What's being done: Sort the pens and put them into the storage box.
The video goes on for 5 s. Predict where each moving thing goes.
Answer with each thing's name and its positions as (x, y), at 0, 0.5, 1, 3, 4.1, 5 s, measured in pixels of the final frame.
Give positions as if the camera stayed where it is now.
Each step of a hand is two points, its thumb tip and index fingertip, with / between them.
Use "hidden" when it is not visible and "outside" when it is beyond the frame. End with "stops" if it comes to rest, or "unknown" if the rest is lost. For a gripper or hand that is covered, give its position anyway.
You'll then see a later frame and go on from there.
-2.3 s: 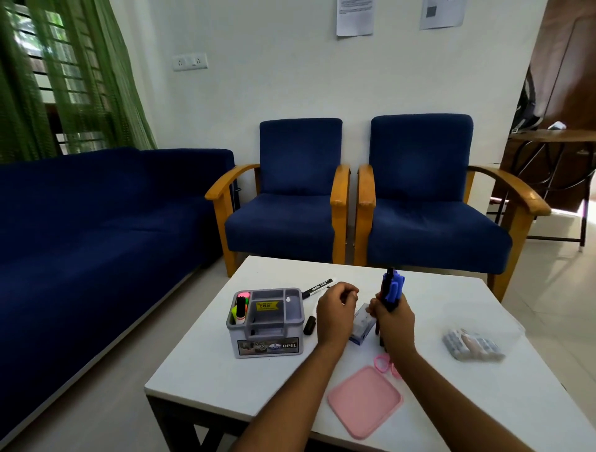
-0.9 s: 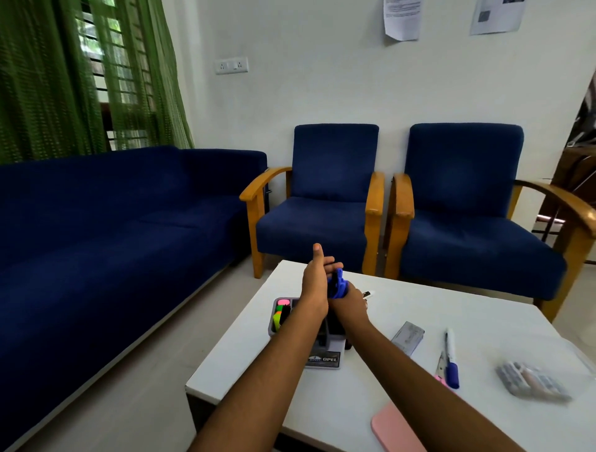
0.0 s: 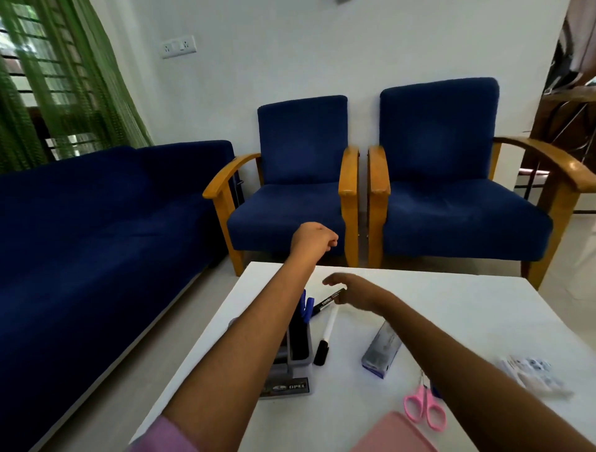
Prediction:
black marker: (328, 301) (334, 289) (336, 321) (464, 322) (380, 295) (286, 304)
white marker with black cap: (327, 336) (327, 336) hidden (439, 313) (375, 302) (292, 307)
white marker with blue cap: (435, 389) (435, 389) (435, 389) (447, 328) (364, 308) (268, 305)
small blue and white box: (383, 349) (383, 349) (383, 349) hidden (335, 285) (264, 331)
left hand: (333, 233)/(336, 239) (342, 240)/(345, 247) (353, 250)/(362, 258) (438, 307)/(436, 291) (343, 292)/(338, 271) (187, 315)/(195, 308)
right hand: (335, 300)/(324, 282) (338, 291)/(330, 283) (353, 324)/(340, 310) (436, 321)/(430, 304) (337, 283)/(347, 264) (254, 312)/(273, 287)

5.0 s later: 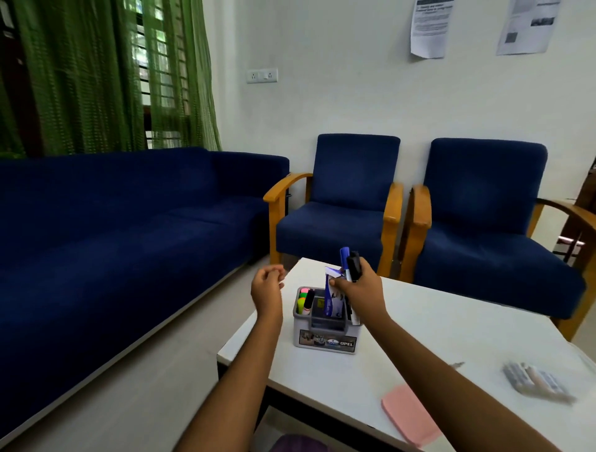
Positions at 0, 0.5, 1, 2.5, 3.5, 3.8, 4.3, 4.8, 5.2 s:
black marker: (356, 275) (329, 273) (334, 270) (384, 286) stops
white marker with black cap: (353, 284) (323, 271) (330, 271) (376, 285) stops
white marker with blue cap: (346, 270) (320, 264) (325, 267) (369, 283) stops
small blue and white box: (333, 293) (317, 293) (392, 314) stops
pink-handled scissors: (456, 365) (456, 365) (456, 365) (456, 365) (456, 365) (456, 365) (447, 355) (470, 294) (384, 303)
left hand: (276, 272)/(283, 268) (282, 299)/(295, 302) (284, 299)/(295, 303) (286, 294)/(297, 301) (287, 271)/(295, 270) (296, 277)/(299, 275) (339, 280)/(342, 280) (338, 307)/(349, 306) (339, 311)/(348, 310)
right hand: (331, 276)/(344, 264) (317, 283)/(324, 267) (316, 283)/(325, 270) (301, 274)/(298, 259) (423, 311)/(417, 305) (443, 375)/(427, 358) (441, 360)/(442, 342) (456, 299)/(464, 292) (379, 304)/(374, 286)

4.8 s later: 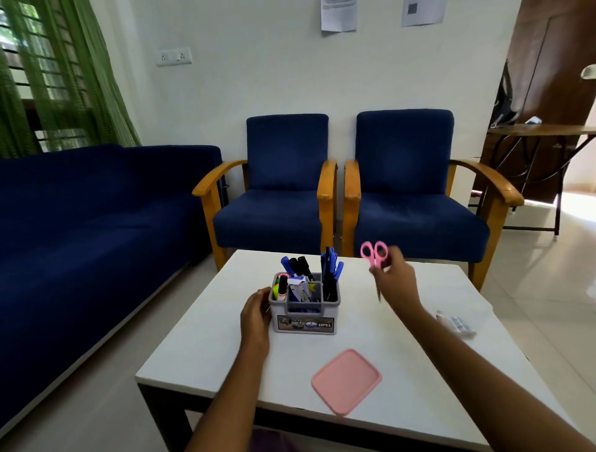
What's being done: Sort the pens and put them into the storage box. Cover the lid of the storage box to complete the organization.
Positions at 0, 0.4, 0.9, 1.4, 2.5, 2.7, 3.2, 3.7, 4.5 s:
pink-handled scissors: (375, 261) (299, 286) (292, 287) stops
clear plastic container with batteries: (460, 318) (460, 318) (460, 318) (460, 318) (361, 314) (362, 315) (372, 316) stops
pink plastic lid: (346, 381) (346, 381) (346, 381) (346, 381) (346, 381) (346, 381) (363, 376) (357, 364) (367, 293)
left hand: (267, 296)/(277, 293) (267, 300)/(277, 296) (269, 301)/(276, 294) (247, 322)/(253, 312) (272, 320)/(269, 318) (278, 318)/(270, 311) (377, 389)/(359, 357) (364, 338)/(361, 336) (360, 287)/(346, 274)
right hand: (372, 267)/(378, 258) (299, 287)/(293, 269) (293, 288)/(289, 271) (347, 272)/(344, 265) (360, 319)/(337, 285) (366, 320)/(339, 287) (396, 309)/(394, 291) (395, 308)/(394, 307) (381, 274)/(383, 272)

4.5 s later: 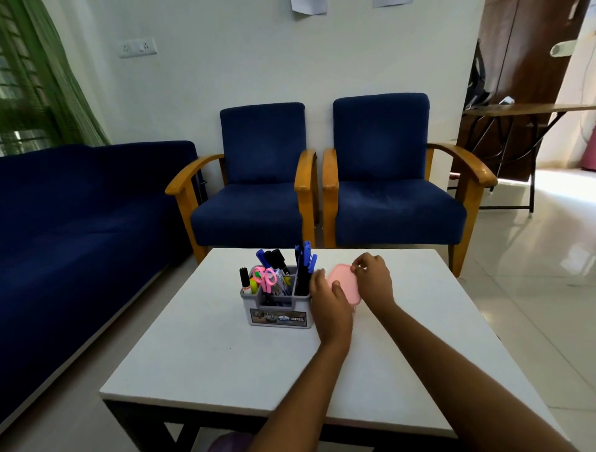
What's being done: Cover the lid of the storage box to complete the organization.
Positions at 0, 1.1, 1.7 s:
left hand: (333, 279)/(320, 267) (327, 285)/(333, 276) (332, 294)/(324, 282)
right hand: (356, 265)/(358, 261) (330, 258)/(344, 265) (346, 256)/(359, 261)

